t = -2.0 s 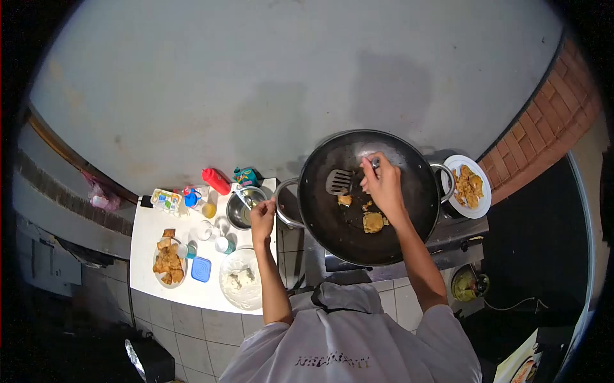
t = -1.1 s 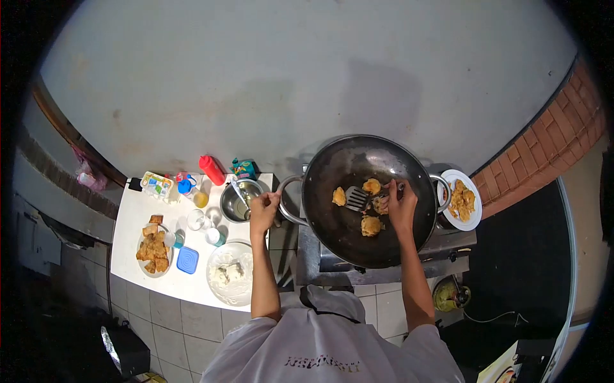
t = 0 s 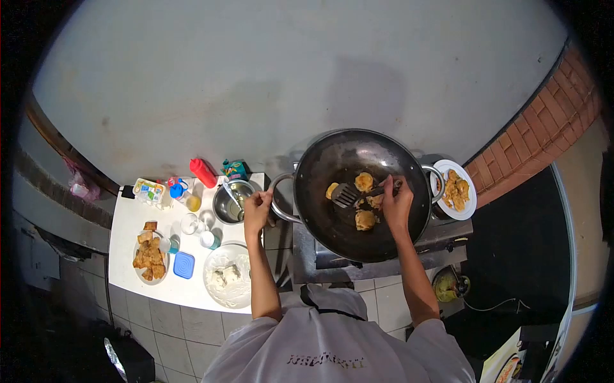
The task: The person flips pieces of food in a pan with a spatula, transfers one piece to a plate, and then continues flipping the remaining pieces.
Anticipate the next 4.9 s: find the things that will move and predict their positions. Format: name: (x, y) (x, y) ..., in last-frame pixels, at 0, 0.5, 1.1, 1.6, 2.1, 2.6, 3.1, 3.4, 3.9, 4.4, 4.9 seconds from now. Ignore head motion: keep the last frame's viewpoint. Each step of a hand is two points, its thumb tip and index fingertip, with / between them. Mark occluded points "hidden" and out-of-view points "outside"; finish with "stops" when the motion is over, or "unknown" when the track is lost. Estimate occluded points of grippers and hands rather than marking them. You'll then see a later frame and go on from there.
slotted spatula: (344, 195) (342, 194) (342, 191) (357, 192) (348, 188) (341, 187) (350, 190) (357, 196) (372, 209) (388, 206) (391, 208)
small oval fritter: (333, 191) (333, 192) (334, 192) (335, 190) (330, 188) (339, 190) (345, 196) (349, 200) (347, 202) (345, 205) (343, 207)
right hand: (389, 176)/(386, 182) (384, 170)/(384, 175) (379, 181)/(380, 185) (385, 183)/(385, 182) (369, 180)/(370, 179) (360, 179)/(362, 176) (385, 177)/(385, 181) (390, 185)/(391, 188) (391, 195)/(395, 194) (396, 191)/(402, 188) (404, 188)/(405, 186)

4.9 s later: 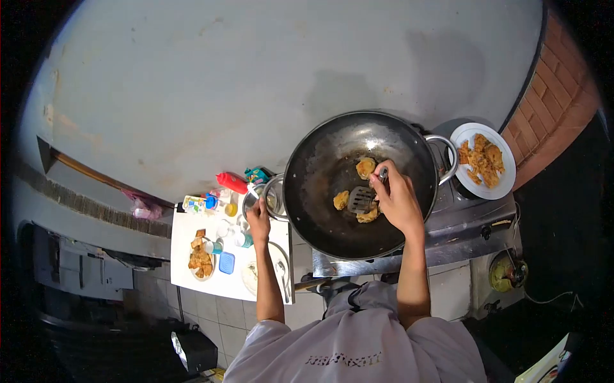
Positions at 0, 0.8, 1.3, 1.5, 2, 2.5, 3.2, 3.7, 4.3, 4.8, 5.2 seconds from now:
slotted spatula: (361, 200) (343, 203) (343, 207) (344, 207) (336, 199) (329, 196) (336, 194) (334, 181) (337, 192) (329, 185) (330, 184)
small oval fritter: (341, 200) (341, 200) (341, 200) (341, 200) (331, 192) (329, 185) (331, 185) (332, 185) (329, 184) (328, 183) (326, 188)
right hand: (374, 175)/(380, 171) (360, 185)/(365, 183) (358, 182)/(362, 180) (354, 180)/(360, 178) (347, 177)/(351, 172) (344, 174)/(350, 173) (356, 174)/(360, 172) (354, 167)/(358, 166) (356, 172)/(361, 170) (344, 172)/(349, 171) (340, 175)/(345, 174)

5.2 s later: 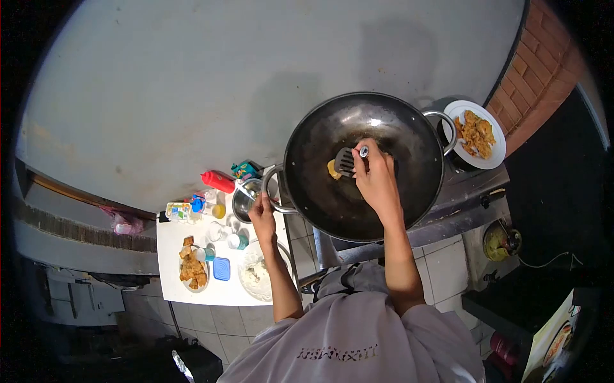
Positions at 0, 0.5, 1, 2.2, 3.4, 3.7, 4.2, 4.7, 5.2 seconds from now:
slotted spatula: (345, 162) (346, 162) (342, 167) (330, 158) (338, 169) (329, 166) (326, 165) (333, 169) (325, 169)
small oval fritter: (334, 169) (333, 169) (333, 167) (317, 174) (317, 174) (308, 176) stops
right hand: (356, 151)/(360, 150) (364, 149)/(367, 148) (362, 150)/(366, 148) (343, 153)/(344, 150) (359, 153)/(360, 149) (355, 151)/(356, 147) (355, 151)/(357, 147) (364, 151)/(365, 148) (349, 151)/(353, 147)

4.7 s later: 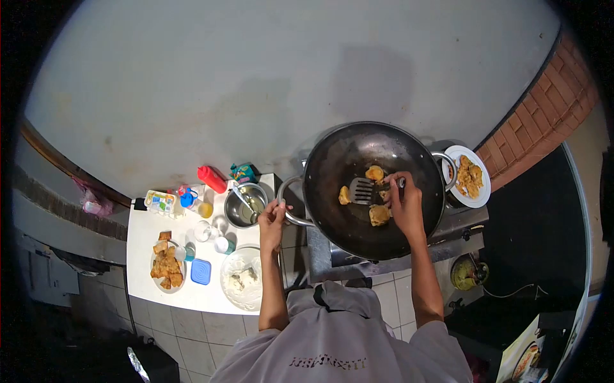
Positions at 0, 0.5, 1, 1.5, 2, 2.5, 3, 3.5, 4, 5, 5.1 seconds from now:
slotted spatula: (361, 191) (359, 190) (353, 193) (355, 192) (373, 185) (370, 189) (355, 182) (355, 175) (378, 176) (349, 184) (354, 179)
small oval fritter: (344, 195) (347, 195) (353, 193) (354, 192) (351, 191) (351, 191) (346, 197) (352, 192) (355, 187) (346, 194) (343, 193)
right hand: (393, 179)/(393, 177) (384, 178)/(388, 174) (378, 172)/(381, 172) (382, 167)/(385, 168) (402, 163)/(405, 162) (388, 168)/(393, 167) (371, 170)/(375, 166) (377, 166)/(380, 165) (396, 163)/(400, 161) (366, 175)/(370, 172) (373, 171)/(376, 169)

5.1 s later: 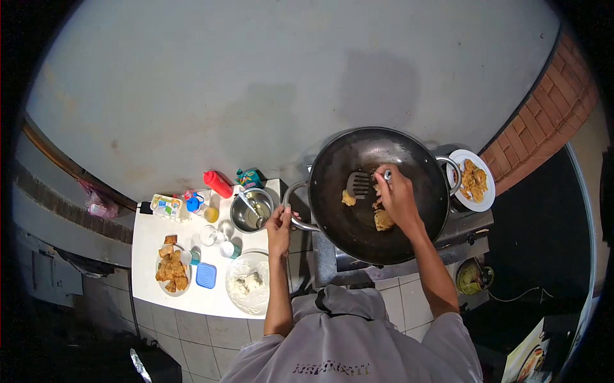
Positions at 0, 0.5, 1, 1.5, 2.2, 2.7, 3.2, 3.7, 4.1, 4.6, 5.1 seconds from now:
slotted spatula: (359, 184) (367, 188) (366, 196) (398, 173) (376, 184) (362, 197) (363, 188) (368, 186) (368, 189) (368, 190) (375, 193)
small oval fritter: (348, 198) (349, 196) (366, 198) (384, 190) (384, 190) (346, 195) (357, 190) stops
right hand: (377, 176)/(381, 174) (380, 176)/(384, 173) (377, 182)/(381, 178) (410, 160)/(413, 158) (392, 163)/(394, 161) (393, 165)/(392, 168) (396, 165)/(396, 165) (392, 165)/(394, 165) (391, 167)/(394, 167) (387, 169)/(391, 168) (393, 170)/(395, 170)

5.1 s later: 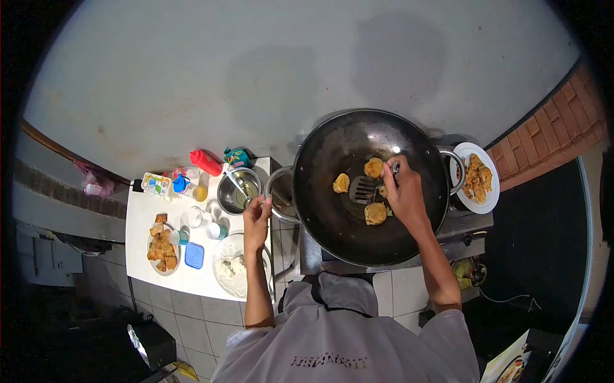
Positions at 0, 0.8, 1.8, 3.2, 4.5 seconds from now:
slotted spatula: (363, 190) (357, 181) (349, 176) (346, 186) (354, 182)
right hand: (387, 166)/(389, 165) (374, 163)/(379, 160) (384, 155)/(385, 157) (379, 155)/(382, 155) (392, 165)/(396, 165)

